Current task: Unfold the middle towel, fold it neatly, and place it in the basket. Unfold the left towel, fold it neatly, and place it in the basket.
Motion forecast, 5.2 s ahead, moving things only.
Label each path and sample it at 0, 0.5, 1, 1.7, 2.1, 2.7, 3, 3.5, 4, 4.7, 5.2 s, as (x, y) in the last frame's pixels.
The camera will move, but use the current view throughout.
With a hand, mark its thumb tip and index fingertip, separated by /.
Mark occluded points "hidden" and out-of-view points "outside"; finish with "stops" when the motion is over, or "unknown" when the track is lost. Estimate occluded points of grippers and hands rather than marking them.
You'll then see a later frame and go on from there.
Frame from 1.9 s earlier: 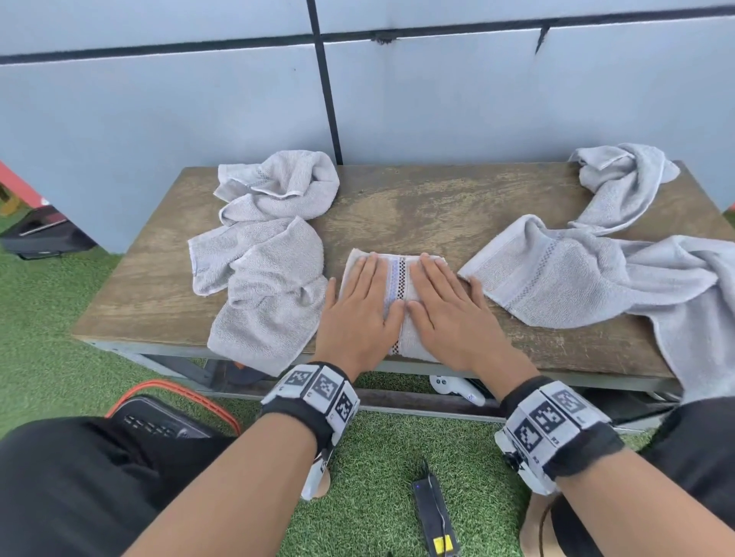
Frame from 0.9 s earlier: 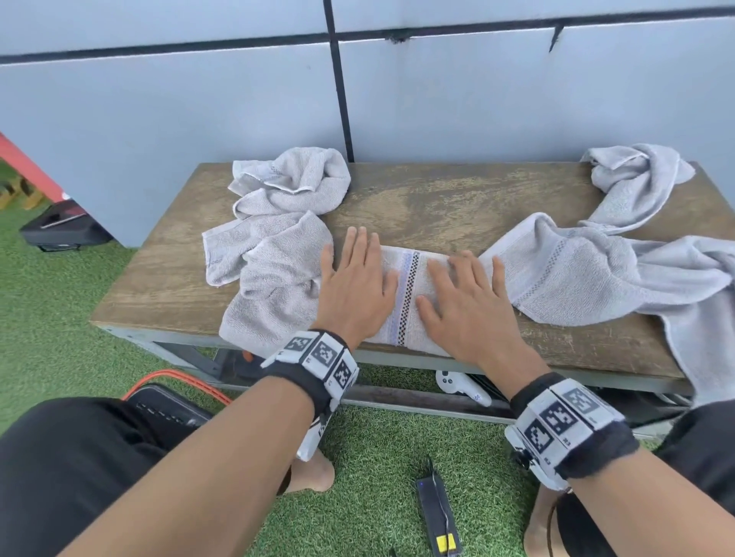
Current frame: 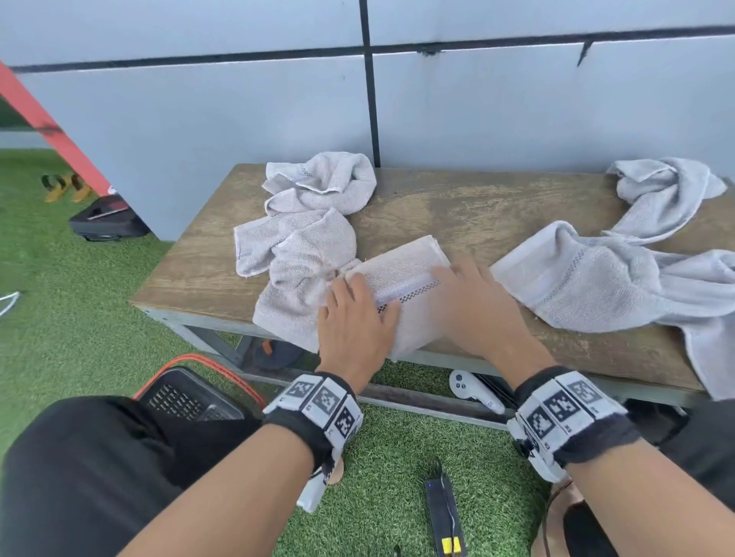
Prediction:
light grey towel with checkered stripe: (404, 295) (419, 305) (420, 289) (192, 272) outside (103, 459) (135, 482) (158, 489) (153, 498) (152, 500) (130, 490)
left hand: (396, 300)/(363, 290) (404, 307)/(380, 316) (399, 289)/(401, 266) (205, 245)/(200, 212) outside (98, 473)/(81, 485) (123, 507)/(129, 502) (145, 514)/(152, 513) (135, 526)/(130, 537) (148, 526)/(142, 530) (137, 468)/(138, 470)
right hand: (437, 294)/(438, 281) (451, 288)/(467, 307) (445, 245)/(438, 276) (316, 232)/(303, 203) (89, 269)/(76, 245) (137, 433)/(137, 409) (152, 461)/(151, 456) (168, 478)/(176, 472) (169, 484)/(167, 478) (183, 478)/(184, 483) (149, 441)/(160, 446)

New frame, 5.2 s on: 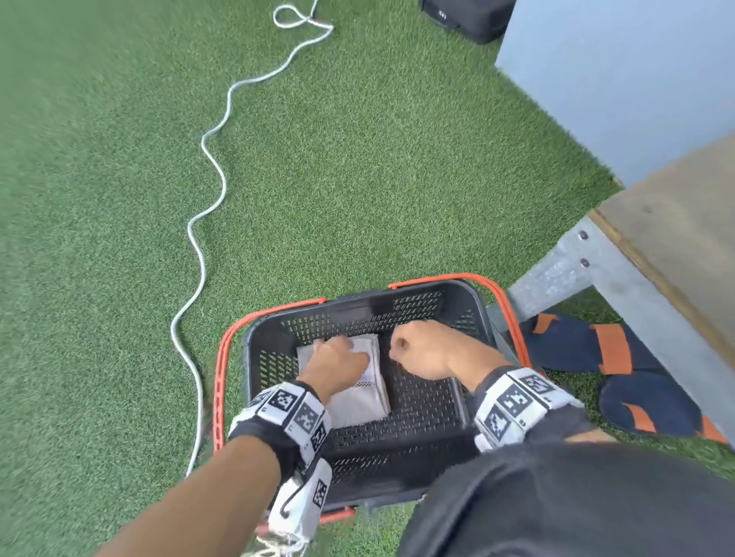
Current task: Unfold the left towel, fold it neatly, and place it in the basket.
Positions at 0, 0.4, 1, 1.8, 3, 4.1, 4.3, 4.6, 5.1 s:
light grey towel with checkered stripe: (350, 384) (340, 452) hidden hidden hidden hidden hidden hidden hidden
left hand: (362, 358)/(353, 346) (507, 269)/(483, 283) outside outside unknown
right hand: (395, 351)/(399, 363) (571, 304)/(548, 312) outside unknown

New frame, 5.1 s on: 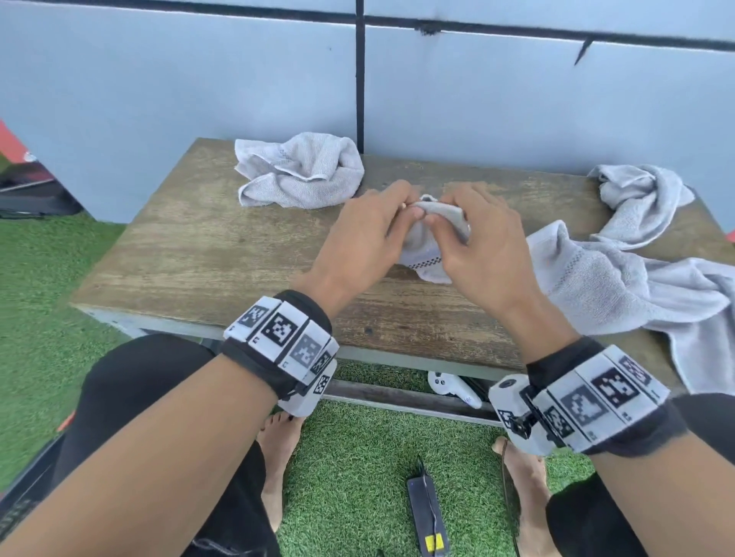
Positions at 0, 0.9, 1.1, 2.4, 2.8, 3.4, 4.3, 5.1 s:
light grey towel with checkered stripe: (427, 239) (429, 260) (427, 264) (430, 262) (462, 47) (460, 59) (473, 101) (521, 201)
left hand: (417, 210)/(412, 214) (365, 240)/(361, 251) (369, 242)/(337, 265) (414, 264)/(395, 265) (438, 21)/(425, 38) outside (357, 65)/(349, 80) (353, 137)/(326, 156)
right hand: (432, 218)/(435, 218) (504, 225)/(514, 251) (491, 233)/(495, 258) (454, 274)/(455, 293) (507, 40)/(509, 64) outside (610, 84)/(595, 99) outside/(722, 183)

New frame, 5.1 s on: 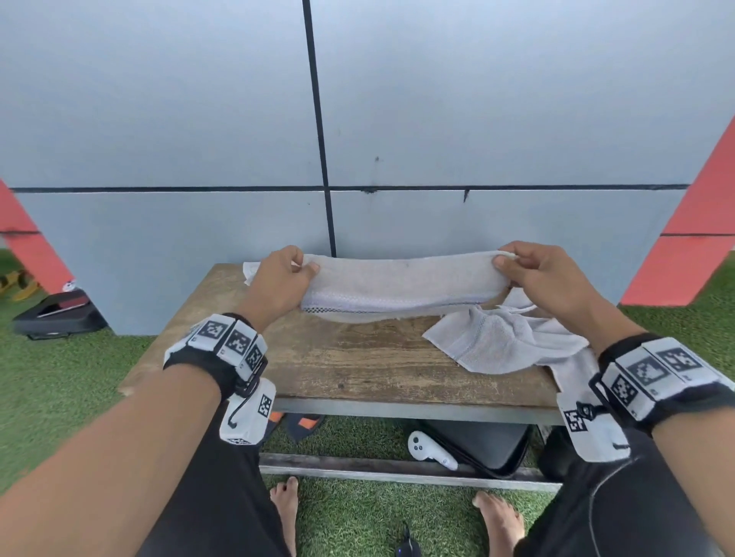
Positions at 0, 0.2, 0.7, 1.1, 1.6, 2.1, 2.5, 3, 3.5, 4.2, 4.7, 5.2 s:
light grey towel with checkered stripe: (404, 286) (398, 324) (390, 336) (394, 324) (394, 338) (390, 321) (384, 328) (362, 338) (376, 339) (388, 341) stops
left hand: (316, 261)/(302, 272) (313, 300)/(294, 310) (312, 289)/(305, 296) (329, 268)/(324, 270) (340, 274)/(341, 275) (328, 273)/(327, 274) (307, 304)/(310, 300) (406, 375)/(399, 360) (412, 343)/(414, 347) (414, 338)/(417, 335) stops
right hand: (497, 260)/(490, 269) (489, 298)/(489, 310) (457, 283)/(459, 294) (448, 257)/(449, 260) (435, 280)/(439, 282) (441, 269)/(439, 268) (442, 295)/(441, 294) (411, 363)/(402, 355) (427, 346)/(416, 338) (431, 341)/(429, 332) (435, 339)/(429, 337) (425, 336)/(425, 336)

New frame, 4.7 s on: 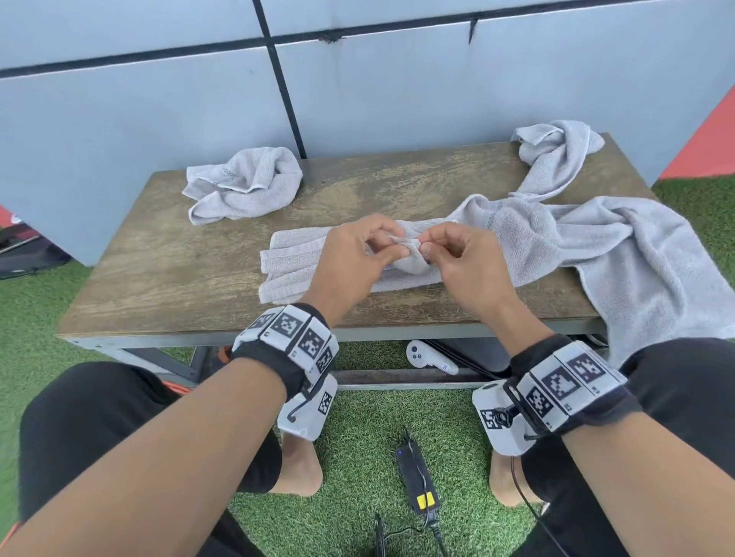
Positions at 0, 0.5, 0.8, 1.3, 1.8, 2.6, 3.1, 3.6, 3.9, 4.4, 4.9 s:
light grey towel with checkered stripe: (362, 255) (362, 257) (361, 258) (365, 256) (378, 256) (376, 258) (367, 248) (344, 188) (315, 117) (318, 246) (329, 287)
left hand: (408, 250)/(403, 239) (403, 247)/(406, 243) (403, 251)/(399, 264) (401, 258)/(397, 256) (374, 265)/(368, 262) (307, 261)/(302, 265) (269, 235)/(267, 233) (206, 103)/(212, 103) (155, 19)/(161, 22) (205, 236)/(198, 239) (227, 271)/(224, 274)
right hand: (426, 247)/(417, 245) (411, 245)/(411, 245) (407, 249)/(415, 251) (423, 240)/(425, 244) (443, 223)/(444, 229) (469, 227)/(468, 235) (487, 194)/(486, 203) (486, 63)/(487, 71) outside (444, 202)/(445, 216) (432, 226)/(433, 238)

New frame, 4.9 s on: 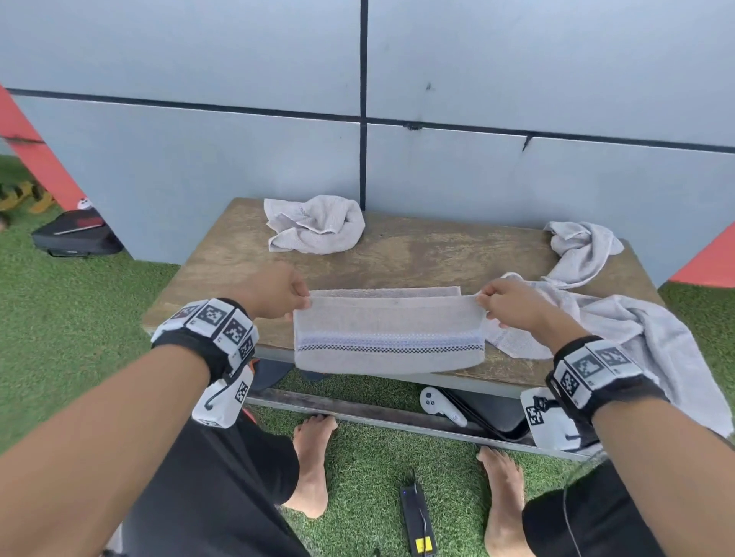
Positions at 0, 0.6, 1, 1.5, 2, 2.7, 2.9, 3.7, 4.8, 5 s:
light grey towel with checkered stripe: (389, 331) (385, 321) (386, 324) (381, 337) (372, 314) (373, 305) stops
left hand: (309, 302)/(304, 303) (312, 288)/(309, 291) (313, 292)/(310, 288) (306, 301)/(300, 302) (294, 283)/(278, 288) (300, 311)/(289, 311) (302, 313)/(285, 324) (294, 313)/(282, 314) (283, 320)/(280, 310) (313, 296)/(315, 282)
right hand: (483, 297)/(482, 307) (457, 285)/(458, 287) (448, 285)/(453, 290) (444, 302)/(451, 303) (451, 274)/(452, 277) (464, 313)/(464, 319) (447, 319)/(462, 332) (455, 321)/(465, 325) (452, 331)/(466, 312) (428, 311)/(435, 286)

